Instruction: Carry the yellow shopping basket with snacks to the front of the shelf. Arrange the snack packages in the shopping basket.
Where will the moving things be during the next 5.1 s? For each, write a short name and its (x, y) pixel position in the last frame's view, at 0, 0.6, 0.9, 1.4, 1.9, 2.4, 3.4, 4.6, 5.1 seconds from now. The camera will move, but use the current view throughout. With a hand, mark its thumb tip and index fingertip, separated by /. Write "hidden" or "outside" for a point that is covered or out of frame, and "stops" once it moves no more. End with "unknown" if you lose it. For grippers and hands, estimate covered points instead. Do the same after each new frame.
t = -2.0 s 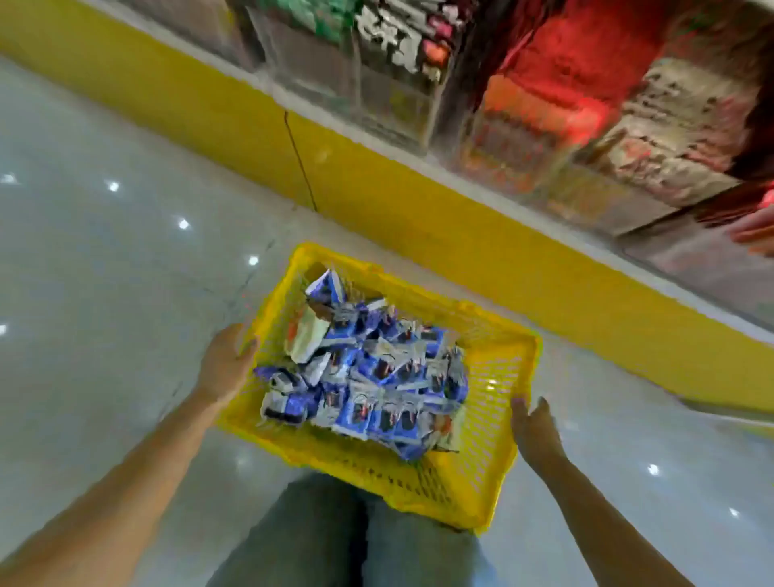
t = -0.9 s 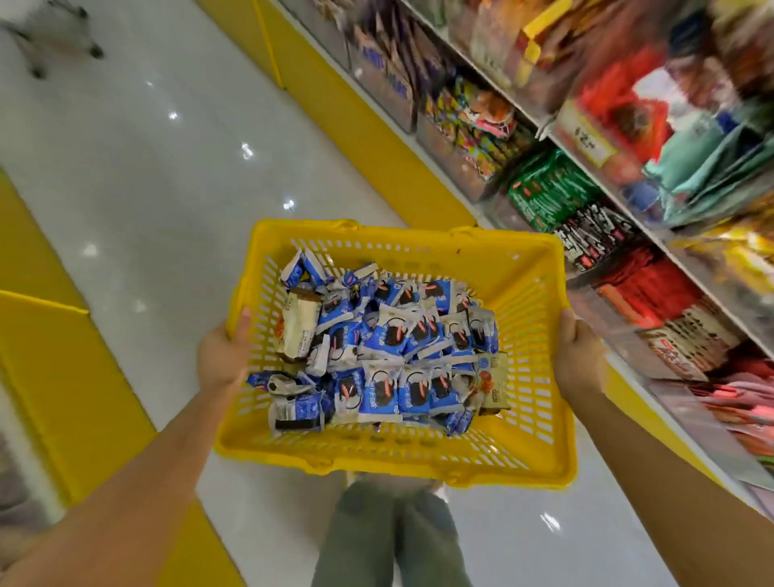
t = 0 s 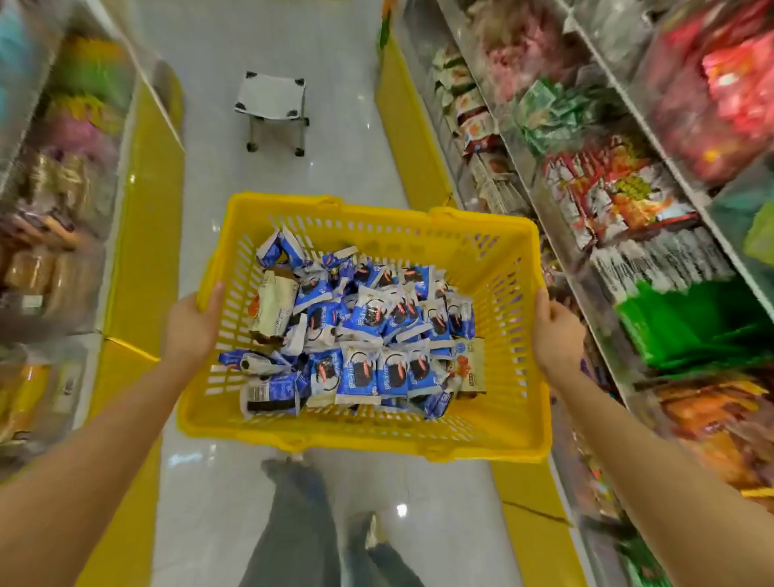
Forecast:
yellow shopping basket: (373, 327) (314, 111) (320, 41) outside outside outside outside (339, 92) (338, 85)
left hand: (220, 280)/(217, 319) (196, 71)/(190, 95) (212, 4)/(207, 31) outside outside outside outside (335, 58)/(329, 66) (325, 58)/(327, 59)
right hand: (543, 288)/(532, 324) (448, 89)/(446, 115) (437, 15)/(434, 42) outside outside outside outside/(369, 3) (369, 113)/(365, 125) (359, 101)/(367, 111)

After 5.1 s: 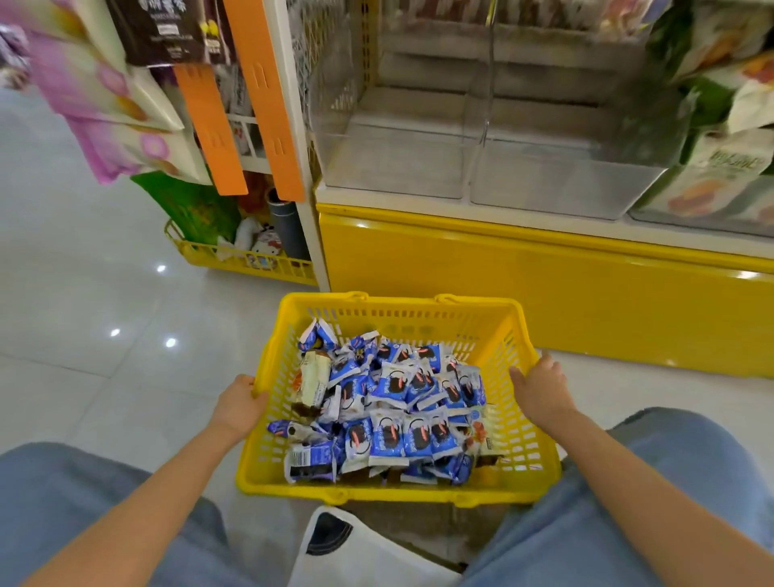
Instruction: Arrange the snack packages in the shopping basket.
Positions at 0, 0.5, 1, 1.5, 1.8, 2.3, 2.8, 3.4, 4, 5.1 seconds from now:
blue cookie packet: (358, 441) (323, 446) (305, 406) (225, 339) (231, 344) (276, 363) (403, 341) (388, 345) hidden hidden
blue cookie packet: hidden hidden hidden (345, 393) (344, 386) (342, 393) (464, 345) (422, 341) hidden hidden
blue cookie packet: hidden hidden hidden hidden hidden hidden hidden hidden (347, 378) (274, 344)
left hand: (261, 393)/(254, 386) (318, 449)/(317, 418) (312, 388)/(307, 380) (214, 332)/(222, 334) (225, 339)/(227, 341) (272, 354)/(273, 355) (411, 333)/(391, 328) (354, 306)/(356, 292) (272, 358)/(275, 368) (284, 340)/(281, 341)
right hand: (515, 367)/(545, 360) (373, 436)/(398, 412) (379, 435)/(408, 416) (352, 376)/(363, 359) (317, 397)/(371, 366) (335, 399)/(349, 381) (484, 334)/(494, 334) (436, 328)/(426, 317) (349, 366)/(367, 348) (334, 325)/(343, 315)

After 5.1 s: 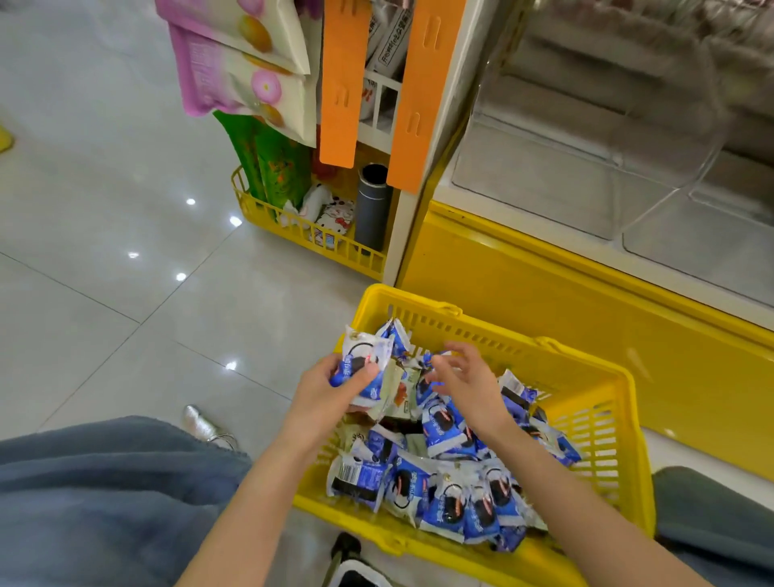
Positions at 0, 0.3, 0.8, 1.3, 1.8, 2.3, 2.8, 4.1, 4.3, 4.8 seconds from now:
cream and brown snack bag: (397, 392) (377, 377) (440, 462) (438, 443) stops
blue cookie packet: (363, 364) (329, 356) (341, 355) (330, 351) (333, 348) (519, 386) (507, 421) hidden hidden hidden
blue cookie packet pair: (393, 336) (393, 336) (393, 336) (390, 337) (397, 343) (564, 404) (550, 399) hidden hidden hidden
blue cookie packet: hidden hidden hidden hidden hidden (446, 378) (446, 378) (406, 390) (378, 368) (382, 364)
left hand: (375, 362)/(369, 362) (343, 353)/(336, 358) (343, 344)/(348, 346) (333, 341)/(337, 342) (339, 339)/(337, 340) (523, 383)/(500, 370) (441, 354)/(446, 336) (410, 402)/(411, 384) (383, 378)/(377, 362) (390, 375)/(384, 362)
right hand: (429, 354)/(435, 341) (362, 380)/(398, 375) (464, 442)/(457, 430) (380, 338)/(409, 321) (390, 351)/(410, 343) (552, 404)/(576, 412) (543, 389)/(558, 366) (419, 358)/(414, 363) (435, 369)/(448, 373) (436, 371)/(454, 344)

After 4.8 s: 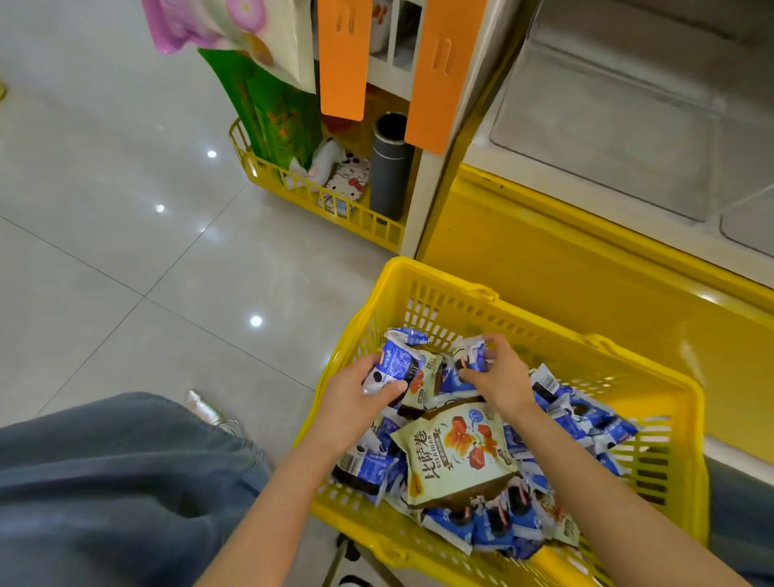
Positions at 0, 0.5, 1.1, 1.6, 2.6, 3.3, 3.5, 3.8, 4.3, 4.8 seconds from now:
cream and brown snack bag: (455, 453) (455, 453) (461, 458) (431, 417) (334, 312) (370, 331) (373, 345) (364, 351) (423, 383) (402, 386)
blue cookie packet: (394, 366) (561, 402) (557, 409) hidden hidden hidden hidden hidden hidden hidden
blue cookie packet: (464, 364) (606, 421) (615, 428) stops
left hand: (403, 378)/(397, 364) (571, 419)/(541, 388) (371, 356)/(353, 325) (403, 381)/(382, 330) (345, 317)/(313, 296) (381, 331)/(347, 305) (382, 343)/(345, 318) (373, 349)/(336, 320) (422, 367)/(395, 341) (392, 346)/(395, 314)
right hand: (457, 368)/(480, 335) (611, 423)/(626, 414) (496, 416)/(498, 420) (448, 387)/(449, 375) (394, 343)/(407, 324) (545, 371)/(558, 365) (528, 380)/(534, 352) (457, 396)/(499, 346) (503, 425)/(519, 371) (539, 437)/(544, 409)

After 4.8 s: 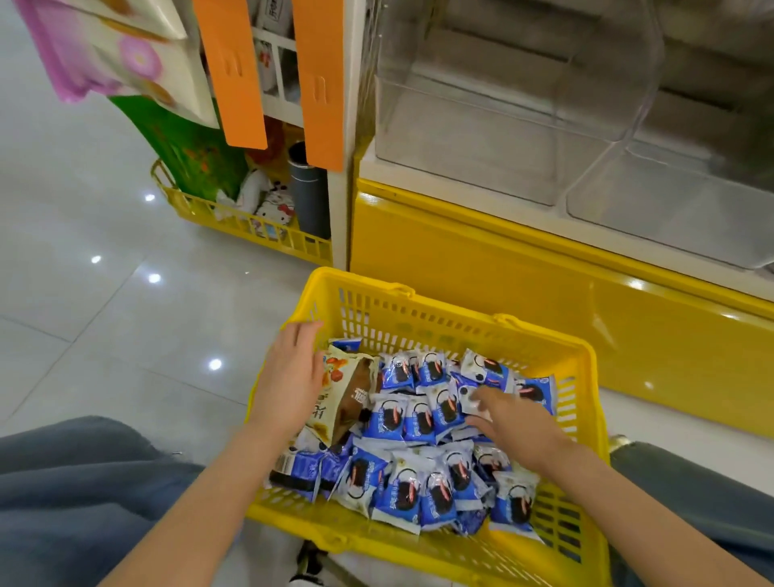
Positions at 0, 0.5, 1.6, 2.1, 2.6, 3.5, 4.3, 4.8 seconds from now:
blue cookie packet: (398, 372) (392, 374) (312, 360) (337, 395) (471, 478) hidden hidden hidden
blue cookie packet: (387, 419) (387, 419) (382, 419) (400, 408) (521, 476) hidden hidden hidden
blue cookie packet with barcode: (296, 472) (296, 472) (296, 472) (296, 472) (296, 472) (302, 455) (291, 433) (240, 413)
blue cookie packet: hidden hidden hidden hidden (325, 464) (325, 464) (325, 464) (311, 455)
left hand: (319, 348)/(319, 319) (293, 330)/(294, 338) (321, 365)/(316, 360) (340, 396)/(331, 379) (485, 478)/(466, 448) (250, 416)/(250, 447) (249, 406)/(254, 387) (237, 392)/(239, 402)
right hand: (463, 412)/(467, 387) (388, 377)/(393, 340) (382, 400)/(392, 373) (390, 411)/(405, 384) (521, 449)/(531, 428) (295, 465)/(310, 435) (308, 418)/(310, 436) (312, 456)/(317, 442)

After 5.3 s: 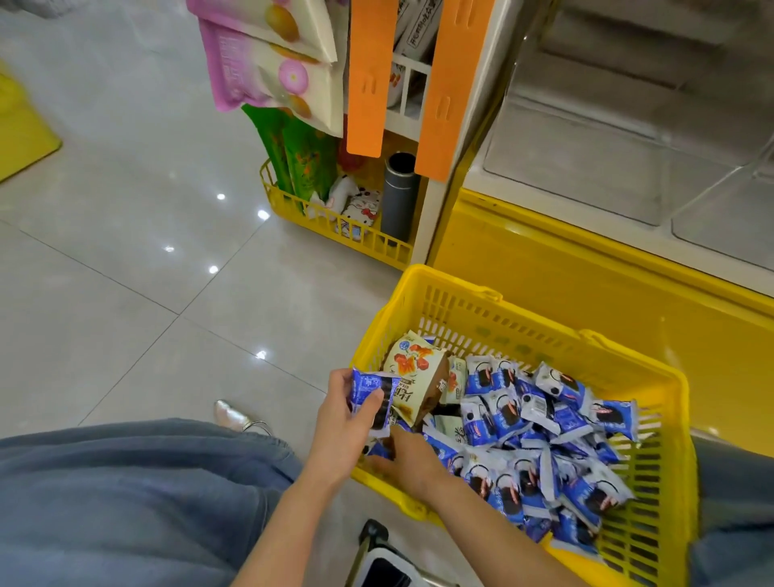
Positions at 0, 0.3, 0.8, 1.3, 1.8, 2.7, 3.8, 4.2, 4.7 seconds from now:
cream and brown snack bag: (415, 375) (415, 375) (415, 375) (415, 375) (415, 375) (415, 375) (411, 370) (408, 421) (406, 407)
blue cookie packet with barcode: (373, 401) (366, 394) (551, 441) (518, 439) (518, 439) hidden hidden hidden hidden
blue cookie packet: (381, 448) (405, 435) (608, 438) (612, 446) (612, 446) hidden hidden hidden hidden
blue cookie packet: hidden hidden (433, 460) (433, 460) (418, 452) (505, 400) hidden hidden hidden
left hand: (376, 389)/(369, 376) (371, 377)/(366, 370) (556, 450)/(544, 421) (353, 377)/(356, 373) (358, 379)/(359, 378) (509, 409)/(498, 377) (368, 345)/(362, 362) stops
right hand: (368, 454)/(378, 446) (418, 432)/(413, 415) (622, 440)/(625, 428) (440, 442)/(441, 412) (404, 461)/(424, 424) (567, 399)/(587, 377) (429, 358)/(439, 360) (435, 412)/(432, 398) (406, 336)/(413, 326)

